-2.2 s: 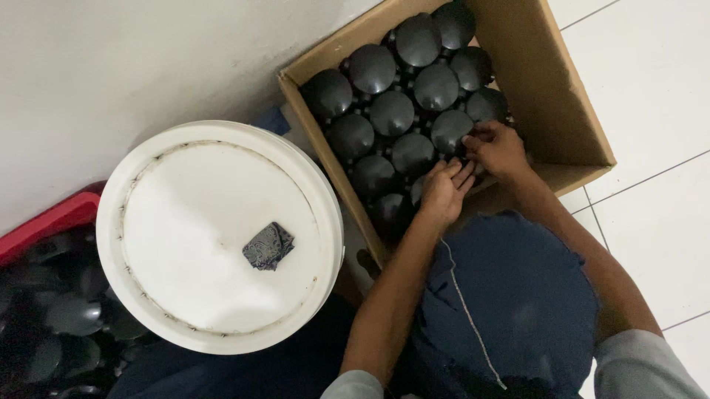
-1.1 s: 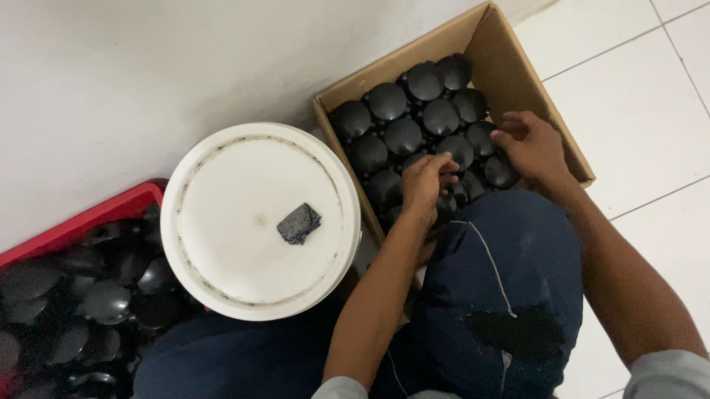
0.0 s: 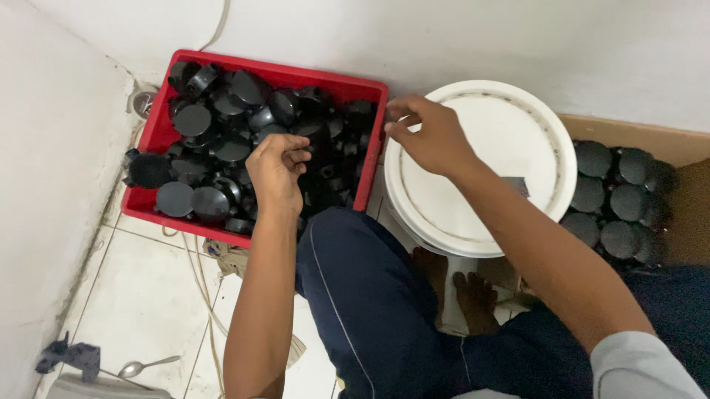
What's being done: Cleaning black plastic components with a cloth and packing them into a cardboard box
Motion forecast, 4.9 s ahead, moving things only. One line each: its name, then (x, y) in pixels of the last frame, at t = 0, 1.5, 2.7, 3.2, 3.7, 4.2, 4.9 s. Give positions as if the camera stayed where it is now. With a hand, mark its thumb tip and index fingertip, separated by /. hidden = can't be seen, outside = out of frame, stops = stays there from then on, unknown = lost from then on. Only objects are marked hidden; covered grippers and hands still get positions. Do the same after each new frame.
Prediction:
small dark grey cloth: (515, 186) (515, 186) (498, 190) (509, 165) (493, 166) (485, 172) (485, 173)
round black plastic component: hidden (290, 173) (471, 168) (473, 162) stops
left hand: (295, 141)/(300, 141) (274, 171)/(268, 168) (480, 197)/(452, 138) (514, 181)/(516, 156) (486, 173)/(483, 164) (477, 175)/(479, 166) (476, 178)/(480, 168)
right hand: (391, 127)/(390, 107) (306, 172)/(308, 172) (520, 205)/(509, 190) (518, 185)/(523, 161) (528, 180)/(525, 170) (510, 189)/(510, 178) (510, 188)/(506, 184)

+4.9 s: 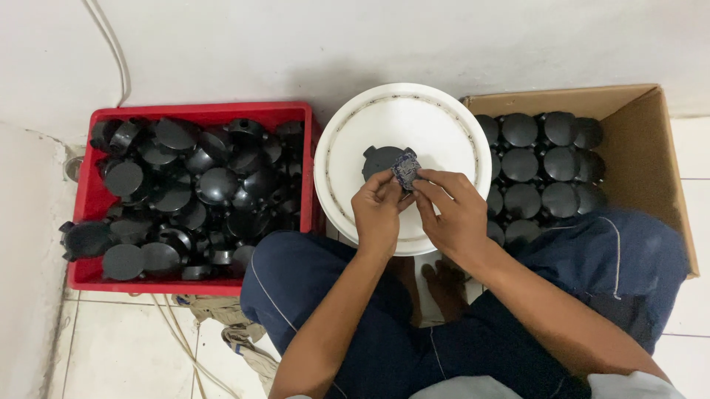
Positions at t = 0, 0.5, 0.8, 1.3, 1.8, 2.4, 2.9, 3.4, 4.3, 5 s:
small dark grey cloth: (407, 172) (416, 179) (416, 187) (424, 178) (448, 165) (422, 155) (429, 188) hidden hidden hidden
round black plastic component: (385, 166) (385, 166) (385, 166) (385, 166) (404, 170) (414, 171) (418, 168) (423, 170) stops
left hand: (398, 180)/(400, 170) (407, 180)/(407, 177) (416, 183)/(412, 177) (408, 186)/(404, 180) (417, 199)/(374, 144) (427, 200)/(398, 150) (426, 197)/(399, 152) (424, 195)/(401, 155) (424, 197)/(375, 138) (415, 191)/(376, 137)
right hand: (421, 187)/(415, 184) (419, 185)/(420, 179) (419, 194)/(421, 184) (431, 169)/(433, 169) (448, 171)/(450, 145) (432, 156)/(419, 148) (443, 197)/(428, 194) (434, 199)/(419, 196) (414, 171)/(403, 166) (426, 195)/(414, 194)

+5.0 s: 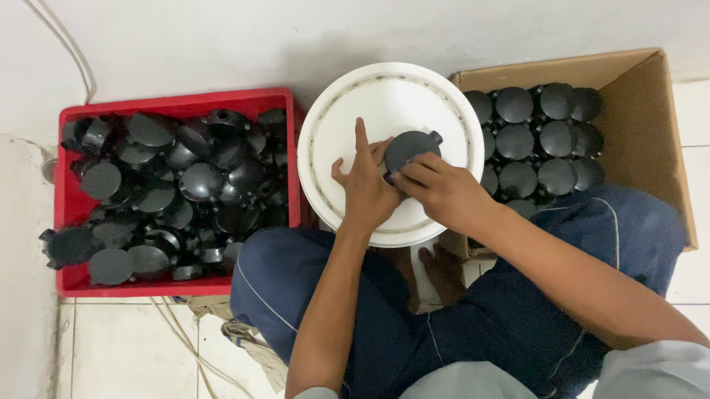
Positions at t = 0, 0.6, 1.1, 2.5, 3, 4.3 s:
small dark grey cloth: hidden hidden (453, 142) (449, 127) (436, 136) (423, 146)
left hand: (404, 178)/(359, 123) (410, 181)/(391, 128) (442, 189)/(409, 133) (423, 179)/(412, 144) stops
right hand: (415, 183)/(403, 181) (426, 191)/(415, 189) (462, 148)/(447, 135) (454, 126)/(448, 122) (445, 142)/(436, 133) (439, 161)/(424, 142)

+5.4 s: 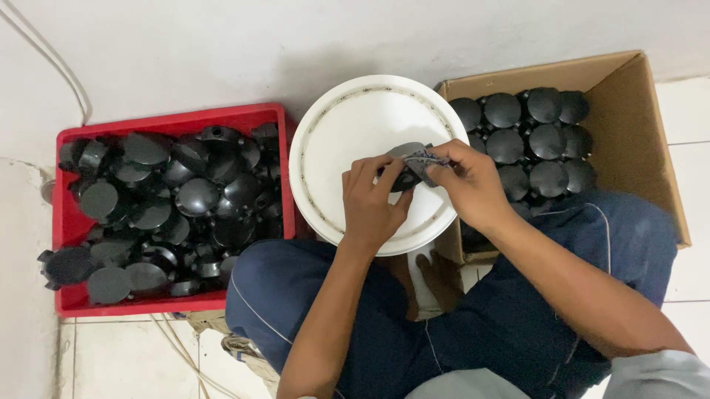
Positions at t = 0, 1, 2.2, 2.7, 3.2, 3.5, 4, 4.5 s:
small dark grey cloth: (426, 164) (443, 140) (415, 142) (417, 151) (418, 139) (437, 139) (445, 139) (429, 162)
round black plastic component: (406, 166) (409, 171) (406, 168) (407, 168) (412, 164) (419, 160) (399, 159) (399, 161)
left hand: (409, 185)/(403, 161) (415, 189)/(397, 156) (409, 182)/(398, 155) (414, 185)/(401, 154) (418, 181)/(403, 152) (420, 180)/(404, 153) (404, 173)/(387, 146) (409, 174)/(397, 148)
right hand: (431, 166)/(420, 157) (437, 143)/(443, 141) (434, 148)/(416, 140) (436, 159)/(417, 152) (436, 155)/(418, 144) (449, 149)/(436, 133) (449, 147)/(442, 134) (442, 171)/(427, 157)

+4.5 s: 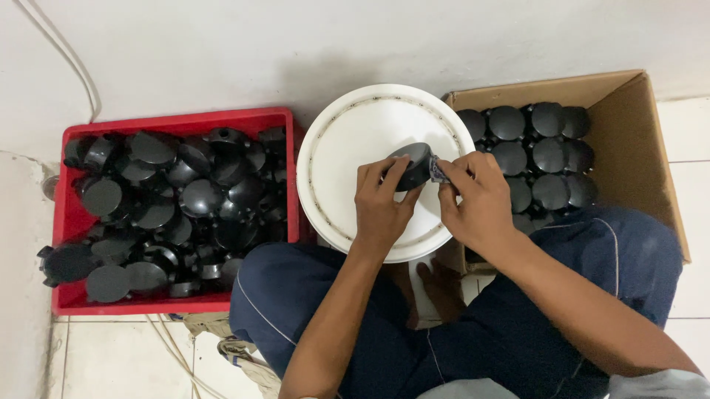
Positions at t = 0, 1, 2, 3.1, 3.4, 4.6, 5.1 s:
small dark grey cloth: (439, 170) (447, 177) (445, 184) (429, 187) (444, 166) (456, 158) (454, 159)
round black plastic component: (409, 167) (415, 170) (422, 172) (423, 172) (427, 175) (420, 176) (418, 179)
left hand: (418, 181)/(408, 155) (415, 185)/(410, 160) (421, 184)/(418, 166) (419, 193)/(410, 164) (426, 192)/(417, 163) (414, 196)/(424, 176) (420, 208)/(394, 157)
right hand: (452, 179)/(438, 165) (441, 183)/(439, 173) (446, 189)/(435, 187) (442, 193)/(424, 180) (456, 169)/(443, 154) (463, 164)/(453, 151) (421, 201)/(415, 207)

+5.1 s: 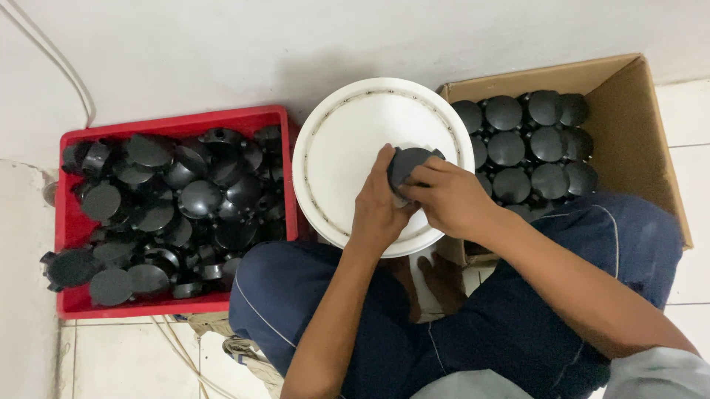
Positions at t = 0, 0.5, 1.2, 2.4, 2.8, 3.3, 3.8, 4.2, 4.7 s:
small dark grey cloth: (448, 151) (445, 152) (410, 148) (391, 175) (408, 150) (407, 177) (412, 186) (421, 180) (432, 172)
round black plastic component: (414, 172) (417, 164) (408, 178) (403, 168) (401, 178) (376, 161) (374, 164) (426, 168) (586, 140)
left hand: (417, 201)/(389, 150) (409, 179)/(402, 163) (378, 167)/(394, 147) (365, 169)/(381, 154) (372, 171)/(386, 151) (336, 161)/(354, 138) (373, 163)/(365, 160) (404, 158)/(422, 152) (558, 151)/(547, 141)
right hand: (417, 194)/(411, 200) (451, 160)/(439, 145) (426, 159)/(410, 152) (401, 190)/(387, 186) (429, 164)/(410, 154) (419, 194)/(401, 191) (421, 176)/(420, 159) (427, 158)/(432, 122) (608, 130)/(614, 102)

